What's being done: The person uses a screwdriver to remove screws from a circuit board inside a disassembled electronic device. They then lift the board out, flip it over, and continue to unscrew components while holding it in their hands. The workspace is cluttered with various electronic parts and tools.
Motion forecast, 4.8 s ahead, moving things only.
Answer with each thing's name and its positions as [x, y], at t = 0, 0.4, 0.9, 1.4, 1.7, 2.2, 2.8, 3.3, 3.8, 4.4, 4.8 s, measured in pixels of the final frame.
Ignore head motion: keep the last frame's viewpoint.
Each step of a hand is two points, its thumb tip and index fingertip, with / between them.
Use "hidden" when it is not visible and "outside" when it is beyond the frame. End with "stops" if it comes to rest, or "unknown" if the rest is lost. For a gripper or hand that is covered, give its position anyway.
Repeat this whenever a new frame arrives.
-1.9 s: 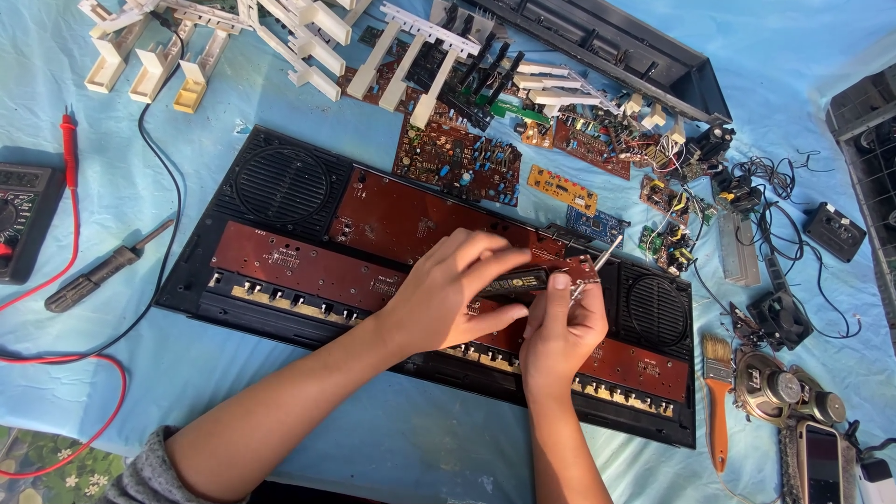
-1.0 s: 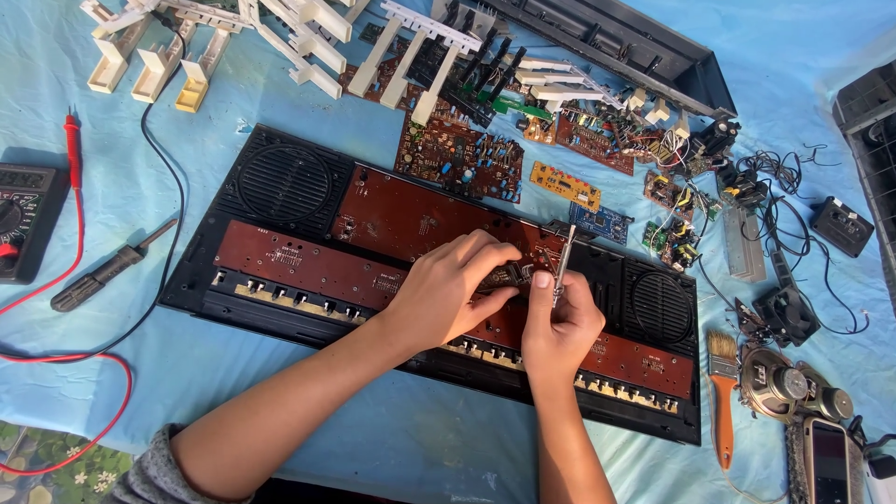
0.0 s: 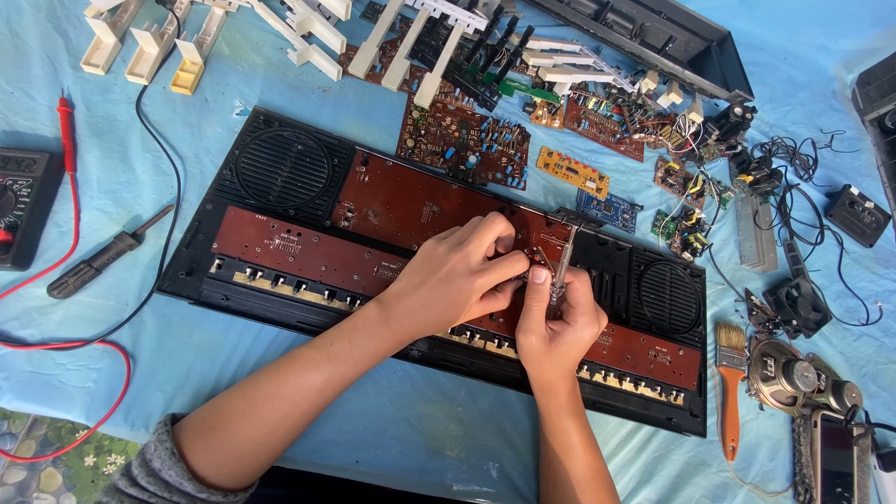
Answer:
narrow display circuit board: [526, 266] [525, 260] [556, 253] [561, 257] [533, 237] [512, 230] [500, 241] [490, 243] stops
slim silver screwdriver: [564, 260] [585, 254] [656, 261] [653, 256] [608, 255] [584, 220] [574, 236] [609, 273] [556, 199] [555, 187] [549, 181]
left hand: [511, 274]/[514, 269] [511, 273]/[509, 246] [516, 265]/[493, 214] [504, 280]/[525, 257] [505, 249]/[503, 231] [492, 239]/[496, 222] [459, 262]/[464, 229] [453, 248]/[461, 214] [454, 245]/[457, 223] [456, 245]/[460, 228] [456, 245]/[461, 229]
right hand: [545, 266]/[537, 281] [565, 260]/[552, 278] [628, 264]/[610, 271] [625, 257]/[609, 269] [623, 256]/[601, 249] [574, 247]/[592, 242] [569, 243]/[589, 246] [635, 264]/[608, 269] [566, 175]/[542, 225] [555, 170]/[541, 222] [550, 162]/[537, 214]

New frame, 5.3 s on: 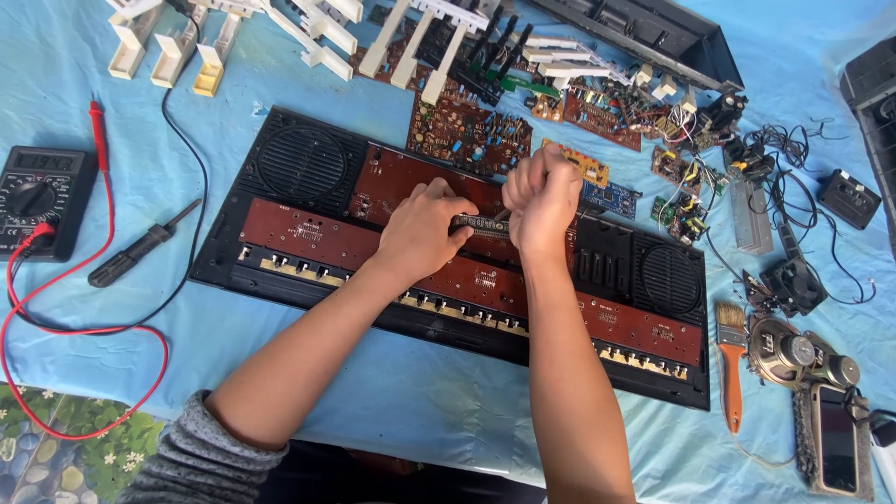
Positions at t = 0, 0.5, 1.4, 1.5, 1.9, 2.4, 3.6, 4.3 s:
narrow display circuit board: [489, 224] [494, 224] [497, 226] [499, 225] [552, 210] [557, 216] [746, 160] [730, 156]
slim silver screwdriver: [552, 157] [564, 164] [607, 213] [613, 224] [635, 261] [630, 257] [792, 206] [602, 125]
left hand: [467, 230]/[472, 216] [468, 231]/[473, 218] [466, 230]/[472, 214] [467, 226]/[477, 209] [502, 209]/[514, 190] [504, 216]/[515, 199] [498, 209]/[498, 156] [494, 213]/[506, 167]
right hand: [551, 148]/[539, 197] [565, 158]/[553, 204] [643, 194]/[587, 226] [654, 204]/[609, 231] [615, 226]/[617, 226] [599, 229]/[603, 211] [776, 196]/[805, 202] [586, 129]/[597, 113]

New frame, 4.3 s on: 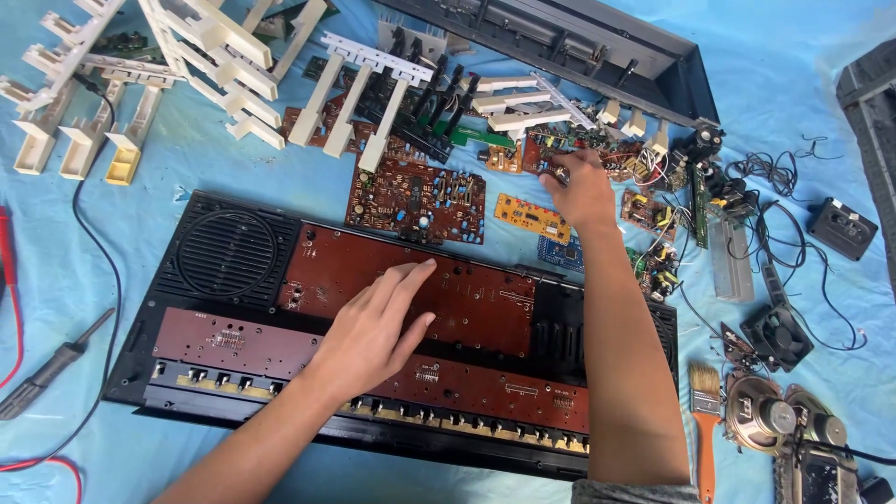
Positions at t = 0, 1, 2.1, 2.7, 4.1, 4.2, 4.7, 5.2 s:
slim silver screwdriver: [563, 172] [590, 141] [627, 296] [583, 160] [565, 98] [575, 93] [483, 128] [541, 119]
small circuit board with yellow transformer: hidden hidden [575, 235] hidden [570, 189] stops
white three-key plastic section: [526, 104] [526, 104] [526, 104] [526, 104] [521, 78] [524, 45] [429, 67] [416, 107]
right hand: [545, 178]/[557, 159] [565, 142]/[571, 139] [600, 212]/[591, 255] [565, 161]/[575, 160] [561, 78]/[559, 69] [575, 62]/[573, 51] [482, 93]/[477, 82] [520, 106]/[520, 99]

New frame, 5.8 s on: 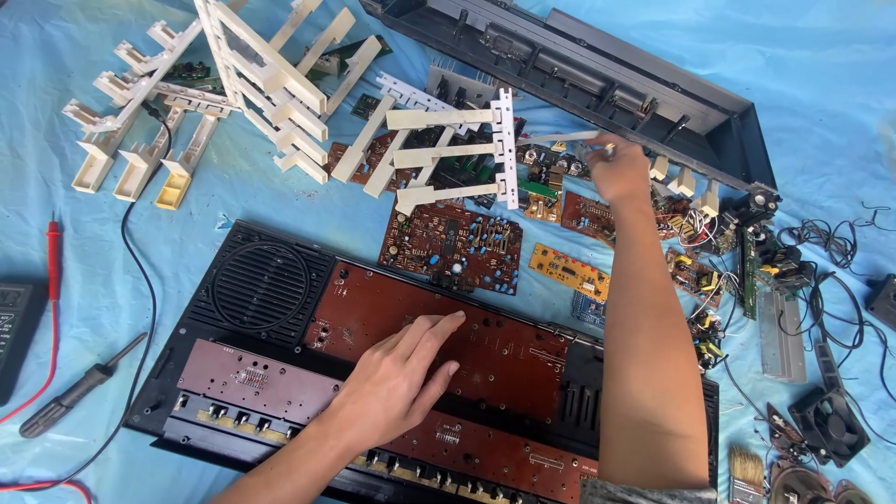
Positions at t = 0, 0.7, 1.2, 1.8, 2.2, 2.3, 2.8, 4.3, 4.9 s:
slim silver screwdriver: [609, 150] [612, 159] [706, 233] [772, 264] [854, 306] [818, 357] [586, 472] outside outside
long green circuit board with knobs: [554, 158] [561, 157] [593, 231] [700, 215] [861, 218] [814, 295] [492, 473] [512, 485] outside
white connector with yellow wires: hidden hidden hidden hidden hidden hidden [562, 394] hidden [599, 426]
left hand: [453, 364]/[461, 318] [451, 360]/[459, 314] [449, 363]/[458, 317] [444, 366]/[458, 318] [445, 375]/[459, 322] [448, 379]/[459, 326] [455, 420]/[425, 321] [472, 447]/[474, 416] [455, 426]/[454, 352]
right hand: [596, 161]/[582, 148] [602, 171]/[603, 158] [675, 236]/[676, 237] [740, 246]/[733, 241] [826, 271]/[817, 258] [799, 314]/[791, 299] [571, 433]/[585, 416] outside outside/[646, 414]

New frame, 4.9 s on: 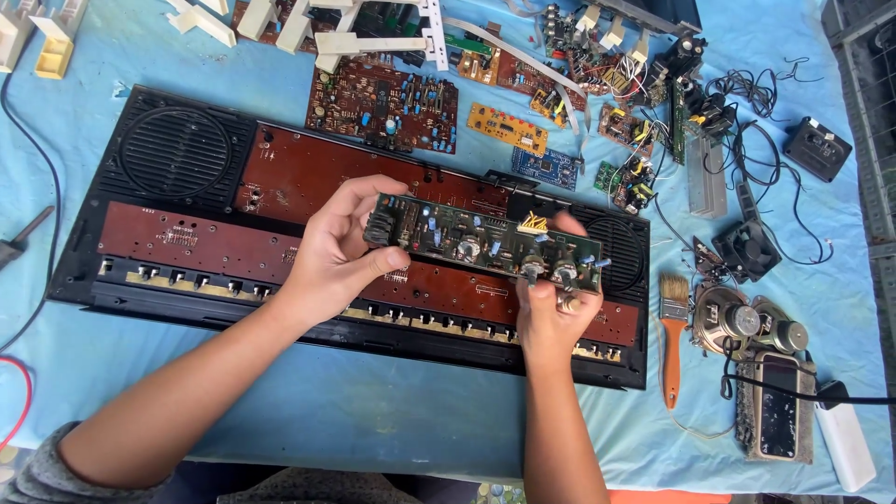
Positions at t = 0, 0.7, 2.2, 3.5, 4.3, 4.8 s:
slim silver screwdriver: [566, 298] [533, 287] [491, 291] [509, 365] [514, 354] [513, 357]
long green circuit board with knobs: [484, 242] [444, 271] [405, 322] [445, 319] [435, 349] [441, 356]
white connector with yellow wires: [532, 225] [444, 282] [397, 298] [373, 297] [421, 321] [419, 327]
left hand: [398, 247]/[390, 181] [427, 294]/[443, 256] [399, 289]/[398, 290] [360, 287]/[372, 292] [416, 314]/[414, 322] [416, 323]/[405, 328]
right hand: [552, 289]/[577, 219] [441, 315]/[473, 289] [409, 347]/[430, 303] [474, 356]/[499, 287] [483, 362]/[470, 296] [489, 364]/[474, 296]

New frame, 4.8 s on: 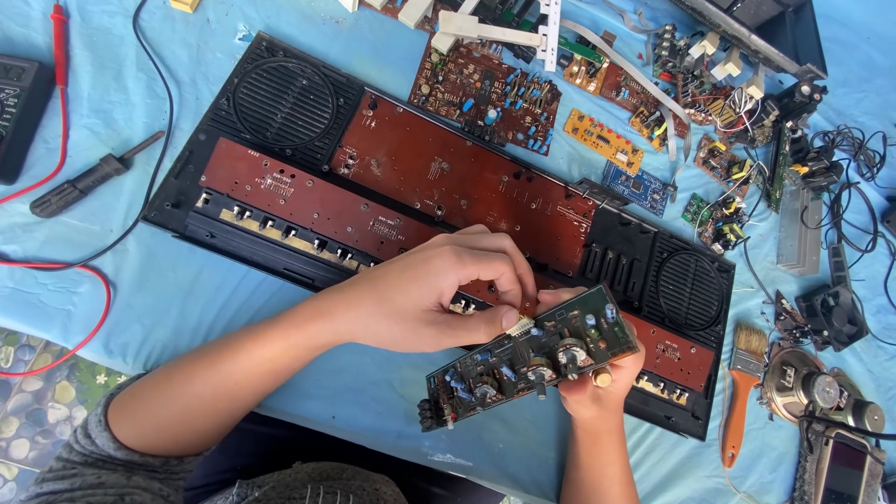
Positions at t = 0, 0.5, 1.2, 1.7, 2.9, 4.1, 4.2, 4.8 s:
slim silver screwdriver: [602, 378] [627, 377] [651, 372] [687, 368] [628, 390] hidden hidden hidden
long green circuit board with knobs: [529, 360] [549, 355] [582, 337] [630, 312] [569, 327] [556, 308] [559, 311] [557, 323]
white connector with yellow wires: [519, 325] [514, 332] [528, 300] [506, 227] hidden hidden hidden hidden
left hand: [517, 320]/[503, 323] [513, 323]/[501, 326] [518, 293]/[526, 295] [488, 239]/[497, 234] [519, 374]/[558, 262] [510, 343]/[555, 256] [512, 342]/[554, 258] [511, 321]/[540, 269]
right hand: [583, 379]/[559, 305] [605, 384]/[580, 308] [642, 361]/[630, 309] [700, 348]/[677, 295] [598, 370]/[629, 295] [558, 336]/[585, 274] [548, 336]/[584, 273] [536, 346]/[594, 300]

